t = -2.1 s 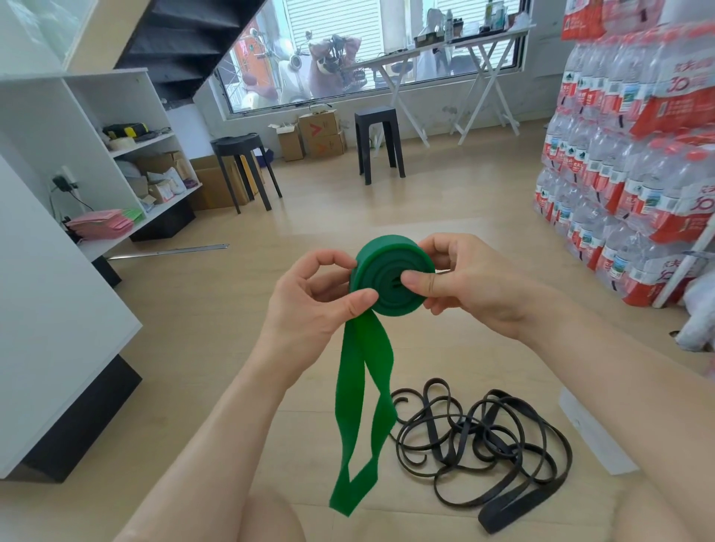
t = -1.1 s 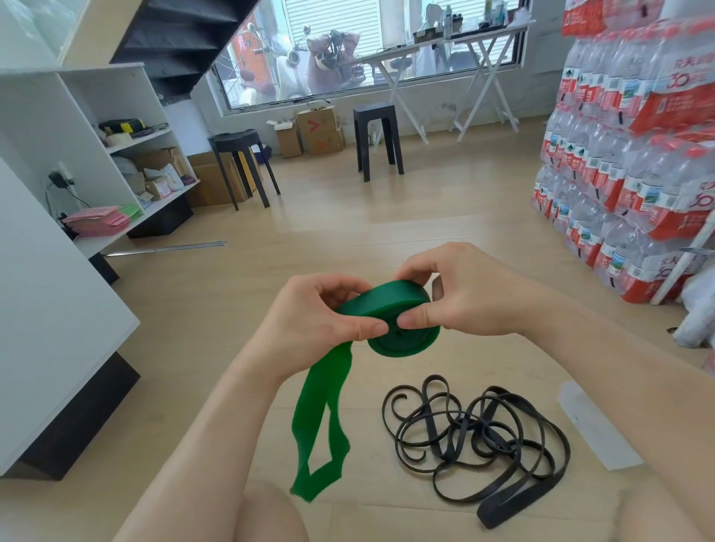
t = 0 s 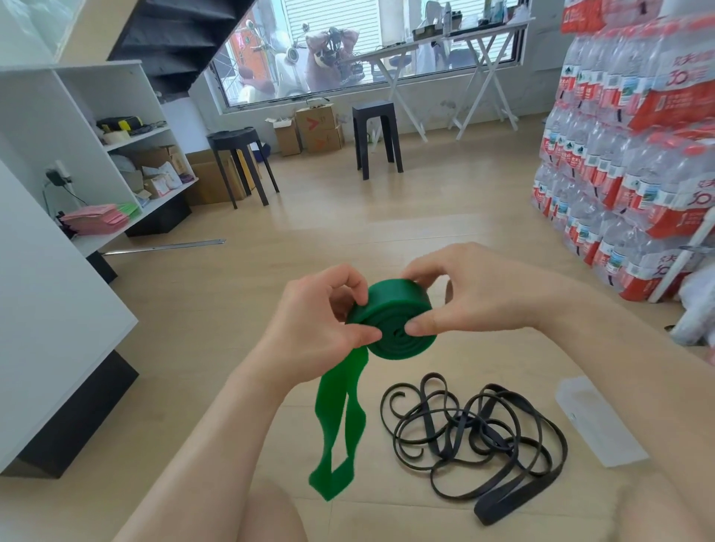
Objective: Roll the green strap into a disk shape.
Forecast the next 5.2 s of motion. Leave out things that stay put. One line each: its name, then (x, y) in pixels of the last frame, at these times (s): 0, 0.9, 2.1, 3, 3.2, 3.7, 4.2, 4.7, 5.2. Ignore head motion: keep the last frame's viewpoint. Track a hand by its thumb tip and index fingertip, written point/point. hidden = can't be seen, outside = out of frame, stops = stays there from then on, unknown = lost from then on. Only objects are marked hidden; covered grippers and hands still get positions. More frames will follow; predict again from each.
green strap: (394, 321) (391, 321) (387, 334) (396, 313) (397, 311) (397, 305) (386, 312) (403, 325) (397, 319)
left hand: (376, 336)/(360, 305) (379, 316)/(375, 292) (388, 345)/(375, 316) (391, 340)/(374, 294) (389, 326)/(370, 288) (371, 304)/(355, 292) (379, 323)/(355, 290) (385, 332)/(366, 312) (382, 317)/(362, 303)
right hand: (404, 325)/(387, 288) (395, 321)/(389, 296) (386, 347)/(381, 313) (415, 321)/(405, 289) (413, 315)/(407, 286) (415, 304)/(410, 280) (403, 310)/(386, 272) (408, 332)/(406, 300) (406, 322)/(406, 291)

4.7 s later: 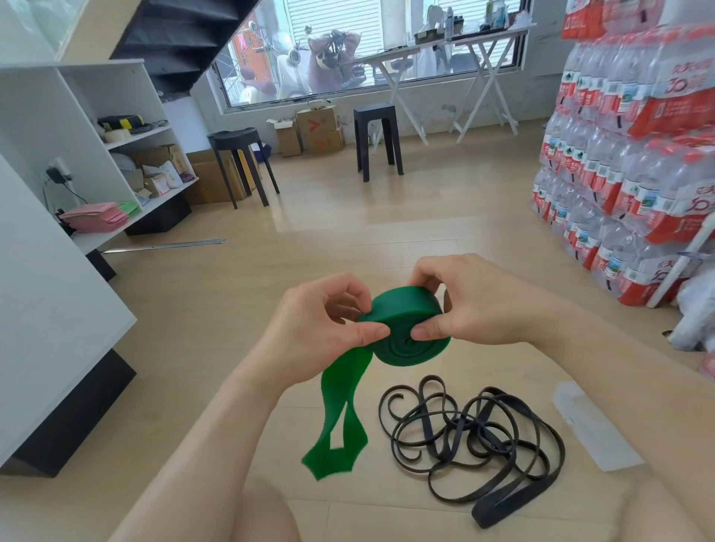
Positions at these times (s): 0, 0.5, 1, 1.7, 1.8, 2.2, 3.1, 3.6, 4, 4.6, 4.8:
green strap: (404, 326) (398, 320) (404, 318) (403, 309) (398, 305) (394, 339) (469, 279) (459, 289) (459, 294) (454, 313) (429, 341)
left hand: (386, 333)/(367, 313) (384, 318)/(364, 304) (366, 312)/(361, 283) (388, 318)/(381, 279) (396, 326)/(379, 275) (387, 345)/(390, 295) (312, 384)/(340, 337) (288, 344)/(301, 322) (281, 324)/(270, 312) (268, 431)/(289, 397) (363, 341)/(354, 314)
right hand: (409, 334)/(407, 301) (407, 323)/(408, 293) (420, 319)/(416, 291) (419, 304)/(416, 286) (414, 306)/(409, 286) (395, 343)/(378, 289) (492, 268)/(510, 253) (479, 282)/(492, 268) (478, 290)/(488, 275) (461, 297)/(453, 278) (424, 329)/(406, 306)

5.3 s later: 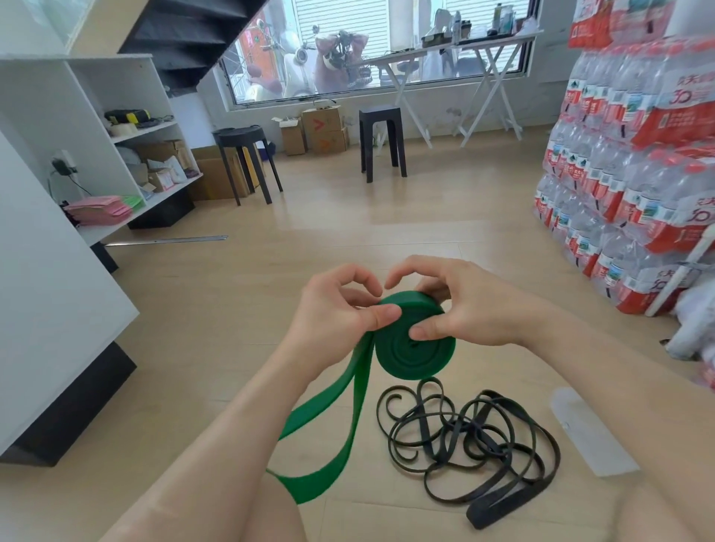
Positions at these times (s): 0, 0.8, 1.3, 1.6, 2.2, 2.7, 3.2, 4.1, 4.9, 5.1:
green strap: (411, 340) (403, 289) (398, 352) (394, 357) (399, 328) (389, 326) (391, 347) (383, 328) (390, 316) (387, 302)
left hand: (397, 311)/(380, 297) (376, 300)/(356, 291) (387, 351)/(381, 319) (386, 353)/(380, 322) (366, 333)/(352, 317) (363, 341)/(342, 312) (377, 346)/(355, 321) (357, 340)/(336, 312) (363, 309)/(332, 311) (357, 309)/(335, 299)
right hand: (410, 330)/(387, 288) (410, 276)/(406, 241) (390, 343)/(390, 314) (381, 352)/(387, 319) (404, 306)/(412, 288) (401, 306)/(406, 283) (386, 334)/(397, 304) (396, 312)/(414, 297) (401, 294)/(400, 265) (402, 281)/(396, 255)

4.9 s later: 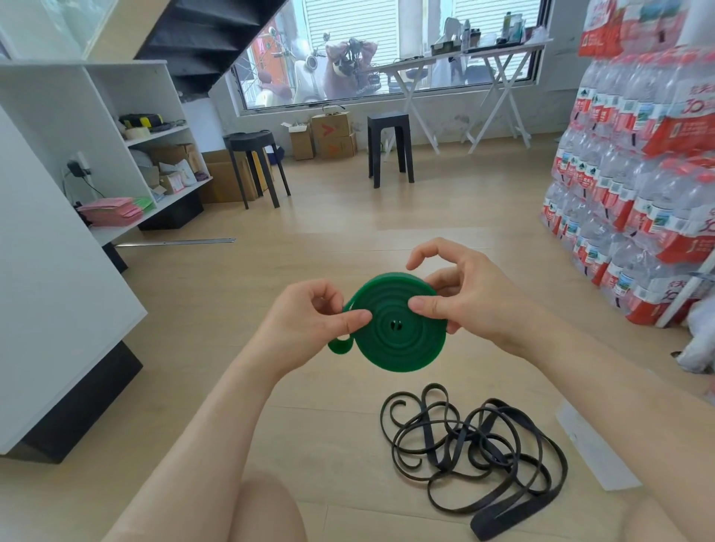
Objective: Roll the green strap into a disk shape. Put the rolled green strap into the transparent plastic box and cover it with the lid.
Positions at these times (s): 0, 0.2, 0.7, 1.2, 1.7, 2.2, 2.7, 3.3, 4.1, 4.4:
green strap: (397, 322) (395, 308) (390, 275) (453, 338) (710, 394) outside outside outside outside outside
left hand: (370, 313)/(339, 315) (365, 314)/(343, 303) (368, 279)/(359, 251) (429, 325)/(454, 277) (690, 356)/(714, 314) outside (644, 506)/(694, 498) outside outside (679, 511)/(662, 476)
right hand: (408, 300)/(408, 270) (410, 287)/(404, 260) (412, 265)/(420, 240) (461, 303)/(465, 289) outside outside outside outside outside outside

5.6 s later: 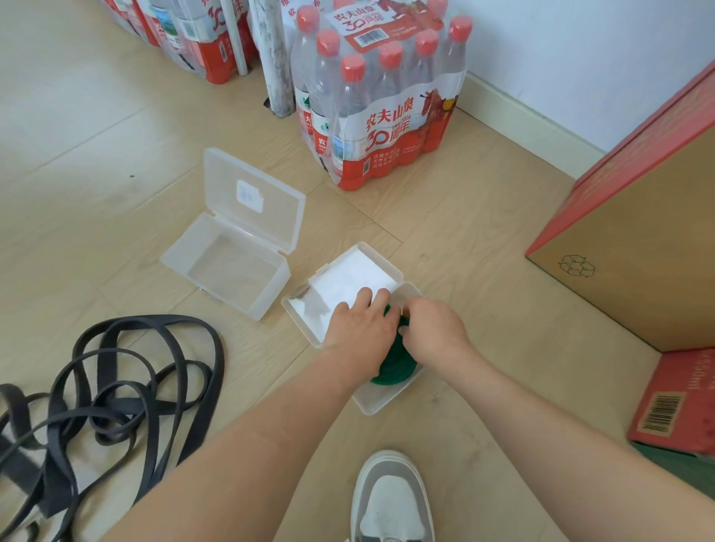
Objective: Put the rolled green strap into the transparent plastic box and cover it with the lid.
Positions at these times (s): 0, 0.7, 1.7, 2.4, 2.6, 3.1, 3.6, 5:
green strap: (397, 355) (379, 344) hidden hidden hidden hidden hidden hidden
transparent plastic box with paper-lined lid: (350, 307) (362, 320) (381, 339) (372, 338) (365, 345) (373, 336) (398, 307) (412, 255)
left hand: (373, 356)/(388, 308) (344, 344)/(300, 301) (356, 380)/(344, 348) (362, 369)/(335, 347) (345, 357)/(317, 355) (338, 360)/(327, 341) (361, 351)/(366, 326) (113, 331)/(150, 316)
right hand: (405, 321)/(407, 320) (402, 337)/(409, 323) (428, 324)/(420, 320) (398, 351)/(398, 306) (399, 362)/(398, 327) (409, 363)/(410, 332) (400, 369)/(389, 328) (297, 293)/(298, 250)

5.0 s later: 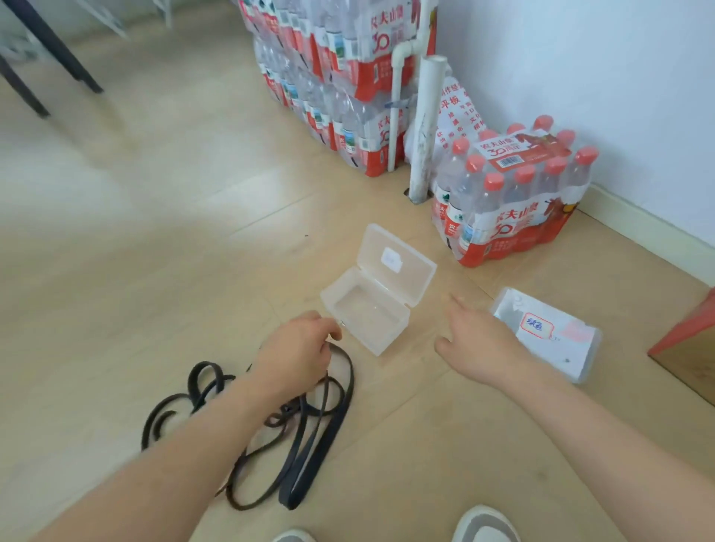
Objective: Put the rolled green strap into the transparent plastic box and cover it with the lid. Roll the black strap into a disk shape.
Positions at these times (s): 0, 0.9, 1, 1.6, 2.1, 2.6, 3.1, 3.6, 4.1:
black strap: (263, 425) (263, 425) (255, 417) (84, 475) outside outside (56, 533) outside outside
left hand: (322, 336)/(339, 332) (226, 443)/(224, 398) (230, 426)/(219, 389) outside unknown
right hand: (442, 336)/(443, 306) (285, 440)/(274, 391) (293, 442)/(278, 394) outside/(12, 427) outside outside outside outside outside

